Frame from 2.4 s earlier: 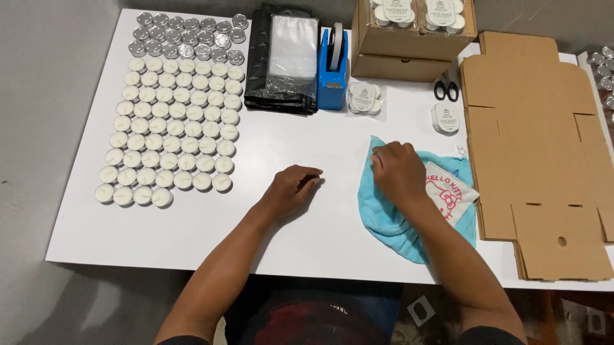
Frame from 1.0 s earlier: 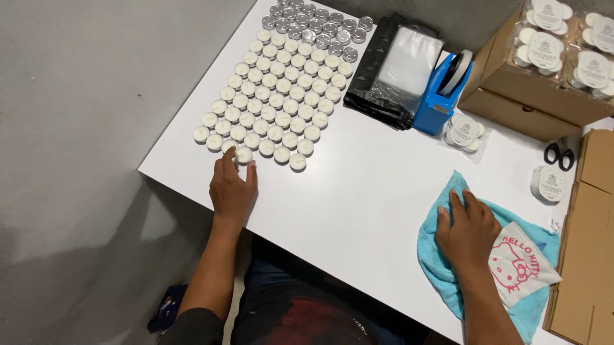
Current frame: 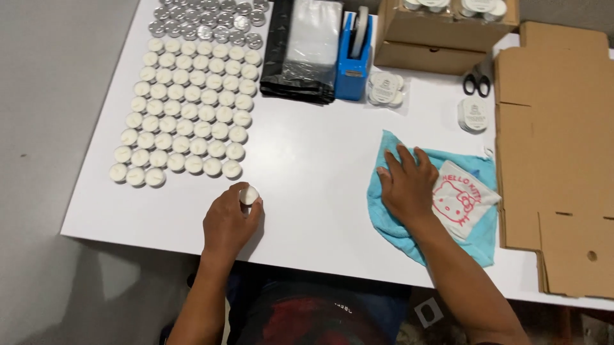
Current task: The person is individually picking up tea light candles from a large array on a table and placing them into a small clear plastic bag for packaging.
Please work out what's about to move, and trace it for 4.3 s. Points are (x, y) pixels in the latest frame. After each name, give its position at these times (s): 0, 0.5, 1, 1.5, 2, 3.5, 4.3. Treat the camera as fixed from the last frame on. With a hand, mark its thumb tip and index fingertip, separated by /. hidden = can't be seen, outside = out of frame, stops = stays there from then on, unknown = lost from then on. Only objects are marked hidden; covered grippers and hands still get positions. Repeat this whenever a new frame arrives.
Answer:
white tea light candle: (248, 196) (316, 170) (333, 159) (336, 165) (340, 174) hidden (347, 163)
blue Hello Kitty towel: (434, 201) (434, 204) (425, 200) (414, 201) stops
left hand: (257, 200)/(243, 188) (316, 180)/(316, 162) (331, 164)/(333, 148) (338, 170)/(343, 155) (345, 179)/(348, 168) (347, 174)/(346, 166) (344, 166)/(349, 152)
right hand: (381, 169)/(389, 154) (379, 168)/(383, 156) (373, 157)/(374, 156) (353, 174)/(352, 170) (347, 182)/(344, 172) (357, 174)/(352, 164) (361, 169)/(357, 159)

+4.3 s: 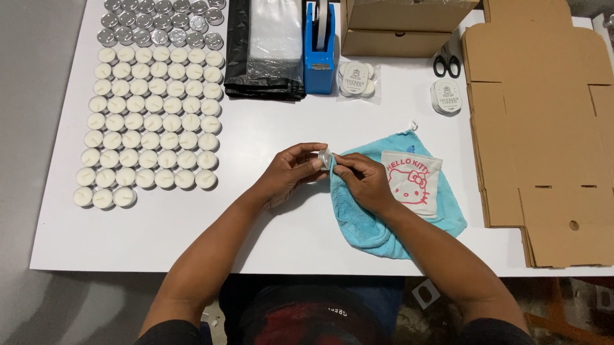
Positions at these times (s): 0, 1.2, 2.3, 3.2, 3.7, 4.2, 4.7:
white tea light candle: (323, 159) (324, 163) (323, 155) (313, 112) stops
left hand: (321, 163)/(324, 147) (322, 167)/(321, 138) (324, 160)/(322, 142) (314, 121)/(307, 99) (282, 182)/(278, 175) (178, 208)/(169, 211) (135, 205)/(106, 189)
right hand: (338, 164)/(334, 154) (340, 168)/(331, 160) (336, 169)/(330, 162) (354, 153)/(353, 149) (352, 153)/(352, 147) (352, 152)/(352, 146) (357, 154)/(353, 145)

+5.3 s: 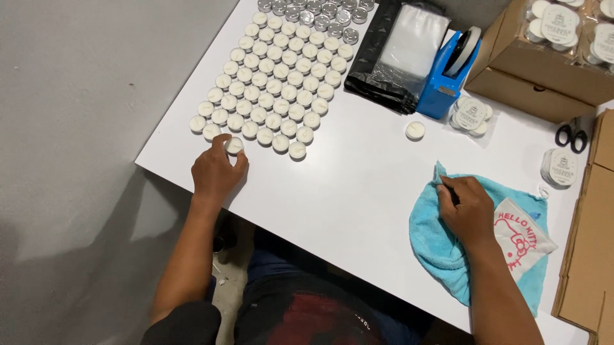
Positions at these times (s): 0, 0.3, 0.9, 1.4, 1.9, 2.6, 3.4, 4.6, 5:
white tea light candle: (234, 146) (260, 146) (360, 140) (398, 162) (403, 177) (402, 194) (411, 188) hidden (408, 193)
left hand: (238, 155)/(226, 141) (264, 155)/(250, 139) (359, 151)/(358, 131) (395, 172)/(398, 151) (401, 188)/(403, 170) (403, 202)/(408, 193) (409, 191)/(418, 172) (412, 197)/(415, 191) (412, 200)/(418, 190)
right hand: (442, 184)/(443, 179) (440, 183)/(442, 177) (437, 183)/(437, 178) (433, 184)/(430, 179) (425, 189)/(422, 183) (419, 195)/(416, 183) (423, 191)/(421, 181) (421, 194)/(420, 184) (428, 194)/(423, 179)

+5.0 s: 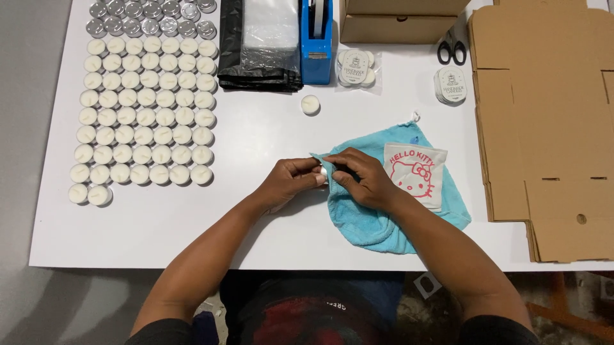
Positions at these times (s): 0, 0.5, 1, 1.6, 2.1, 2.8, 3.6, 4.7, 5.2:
white tea light candle: (322, 173) (321, 163) (322, 168) (323, 174) (321, 163) (288, 121) (291, 103) stops
blue Hello Kitty towel: (396, 188) (394, 189) (390, 188) (396, 188) (392, 189) (405, 184) (413, 180) stops
left hand: (327, 179)/(331, 165) (317, 167)/(321, 145) (327, 174)/(329, 157) (327, 180)/(333, 164) (322, 168)/(323, 149) (291, 129)/(282, 103) (293, 114)/(281, 87) (261, 176)/(257, 170) (146, 161)/(143, 159)
right hand: (335, 169)/(326, 156) (333, 172)/(327, 158) (327, 174)/(322, 161) (334, 169)/(325, 158) (329, 173)/(326, 163) (346, 151)/(345, 144) (363, 139)/(366, 131) stops

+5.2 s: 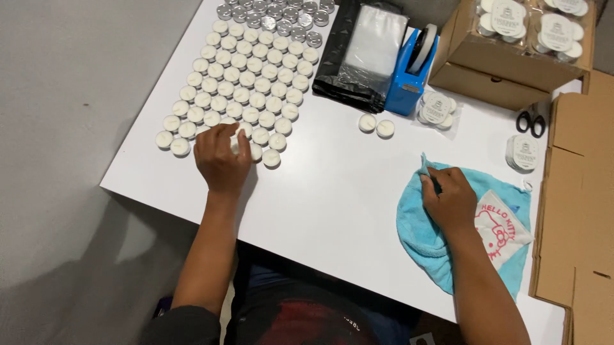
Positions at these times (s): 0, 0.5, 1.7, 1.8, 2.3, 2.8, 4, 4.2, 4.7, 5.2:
white tea light candle: (180, 147) (180, 147) (198, 130) (219, 121) (315, 120) (366, 163) (373, 187) (374, 189) (379, 181) (378, 172)
blue Hello Kitty towel: (463, 228) (462, 231) (462, 228) (463, 228) (462, 228) (463, 229) (454, 226) stops
left hand: (237, 130)/(235, 128) (190, 151)/(161, 143) (207, 135)/(183, 121) (228, 127)/(207, 112) (322, 129)/(315, 109) (366, 172)/(368, 152) (373, 192)/(378, 180) (378, 194)/(381, 185) (380, 181)/(387, 167) (382, 177)/(382, 164)
right hand: (426, 176)/(430, 170) (425, 175)/(430, 171) (423, 176)/(428, 169) (422, 175)/(426, 168) (422, 175)/(425, 169) (417, 178)/(419, 172) (392, 191)/(385, 180) (393, 187)/(387, 174) (391, 189)/(386, 178) (386, 190)/(387, 185)

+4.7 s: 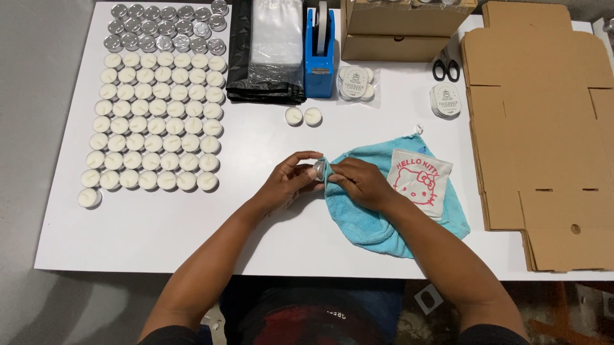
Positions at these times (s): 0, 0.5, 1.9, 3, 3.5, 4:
white tea light candle: (319, 171) (316, 162) (321, 173) (322, 185) (320, 170) (319, 169)
left hand: (317, 172)/(322, 156) (319, 167)/(316, 154) (320, 176)/(321, 161) (327, 186)/(329, 179) (322, 176)/(324, 157) (321, 176)/(317, 152)

